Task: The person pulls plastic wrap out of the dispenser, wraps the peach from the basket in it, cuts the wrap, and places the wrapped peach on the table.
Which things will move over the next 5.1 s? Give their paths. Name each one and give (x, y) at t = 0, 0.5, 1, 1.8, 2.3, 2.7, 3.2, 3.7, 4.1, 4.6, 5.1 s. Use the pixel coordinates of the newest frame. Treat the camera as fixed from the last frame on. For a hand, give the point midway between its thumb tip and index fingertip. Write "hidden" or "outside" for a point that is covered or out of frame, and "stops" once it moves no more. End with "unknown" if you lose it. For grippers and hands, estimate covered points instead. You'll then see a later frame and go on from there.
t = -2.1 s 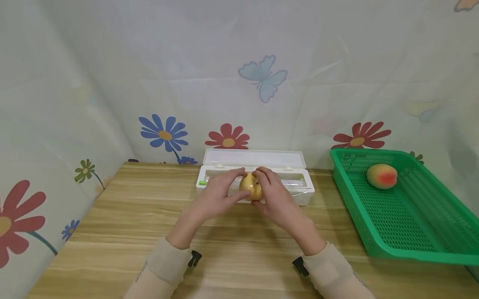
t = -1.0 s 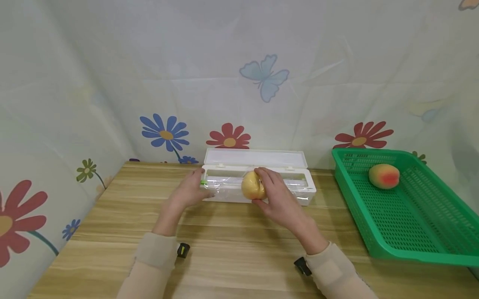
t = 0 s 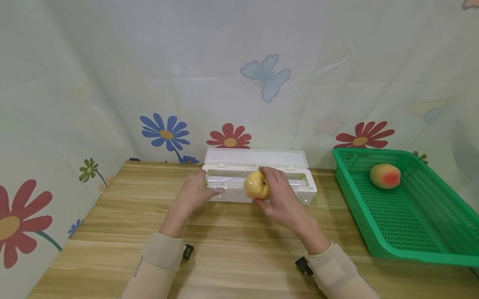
yellow-red peach: (257, 185) (257, 189) (258, 196) (262, 206) (262, 217) (263, 225) (264, 238) (262, 251) (263, 263) (263, 275) (257, 271)
clear plastic wrap sheet: (259, 189) (258, 190) (258, 194) (260, 201) (260, 206) (261, 211) (262, 218) (261, 225) (262, 230) (262, 236) (260, 235)
right hand: (260, 185) (260, 189) (260, 195) (263, 206) (261, 215) (262, 224) (263, 235) (260, 249) (259, 257) (256, 270) (256, 271)

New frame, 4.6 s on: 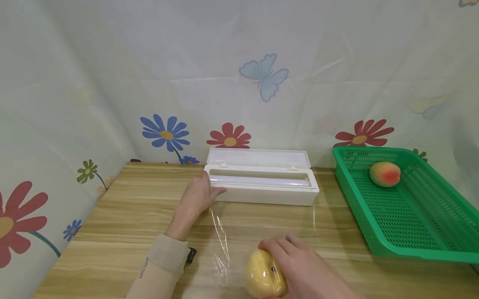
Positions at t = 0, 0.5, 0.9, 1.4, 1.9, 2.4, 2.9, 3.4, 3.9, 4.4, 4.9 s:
yellow-red peach: (266, 274) (259, 270) (258, 268) (258, 261) (258, 254) (259, 247) (260, 240) (260, 233) (261, 227) (262, 221) (262, 219)
clear plastic wrap sheet: (264, 235) (262, 234) (261, 234) (260, 231) (261, 229) (260, 226) (261, 221) (261, 218) (262, 215) stops
left hand: (221, 180) (220, 179) (218, 180) (226, 186) (247, 223) (253, 235) (256, 234) (259, 227) (261, 217) (263, 213) (265, 210)
right hand: (259, 269) (259, 270) (259, 261) (259, 256) (259, 246) (263, 238) (263, 235) (268, 229) (269, 227) (271, 220) (269, 218)

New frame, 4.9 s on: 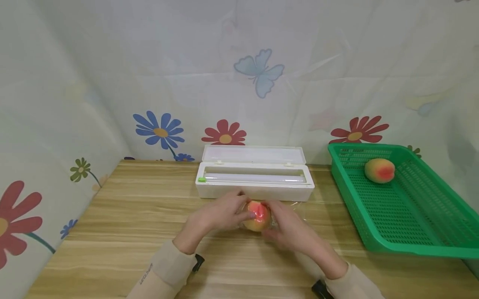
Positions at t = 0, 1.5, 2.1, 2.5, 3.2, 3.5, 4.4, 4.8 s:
left hand: (260, 208) (251, 199) (214, 177) (207, 178) (214, 179) (214, 181) (219, 178) (219, 178)
right hand: (264, 215) (263, 211) (257, 211) (258, 207) (256, 208) (256, 210) (259, 216) (259, 217)

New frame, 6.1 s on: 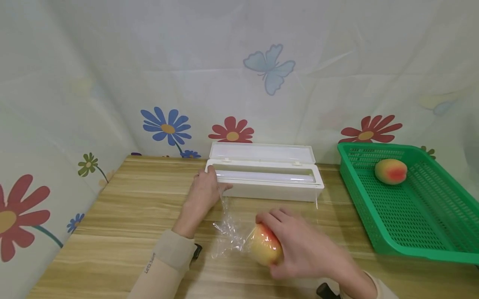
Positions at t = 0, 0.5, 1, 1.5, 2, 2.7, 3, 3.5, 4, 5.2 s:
yellow-red peach: (266, 244) (263, 248) (262, 245) (262, 242) (263, 236) (261, 228) (261, 222) (261, 216) stops
clear plastic wrap sheet: (263, 226) (265, 225) (264, 225) (265, 224) (262, 225) (261, 220) (261, 215) stops
left hand: (226, 176) (226, 176) (220, 176) (246, 223) (232, 230) (227, 222) (227, 214) (245, 207) (261, 210) (244, 186)
right hand: (266, 241) (264, 241) (266, 242) (266, 238) (268, 232) (267, 227) (267, 217) (267, 212) (268, 208) (270, 206)

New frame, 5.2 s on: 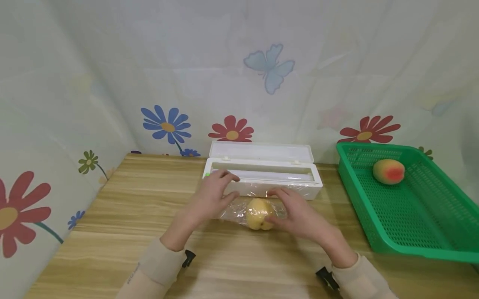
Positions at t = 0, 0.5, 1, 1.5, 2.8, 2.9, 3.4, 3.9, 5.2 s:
green slide cutter: (207, 174) (207, 174) (207, 174) (209, 175) (216, 176) (221, 176) (238, 177) (260, 177) (316, 181)
left hand: (244, 185) (221, 171) (218, 173) stops
right hand: (269, 204) (258, 181) (230, 175) (217, 180) (227, 178) (231, 177) (249, 178) (268, 178) (319, 180)

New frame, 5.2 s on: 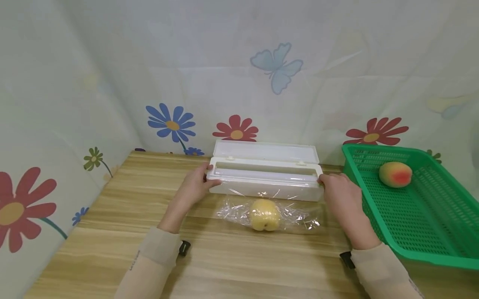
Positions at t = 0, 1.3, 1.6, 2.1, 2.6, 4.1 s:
yellow-red peach: (265, 215) (263, 214) (263, 217) (262, 224) (263, 221) (261, 216)
left hand: (222, 173) (221, 173) (221, 173) (218, 170) (245, 189) (262, 211)
right hand: (324, 181) (268, 211) (268, 213) (265, 215) (267, 207) (269, 214)

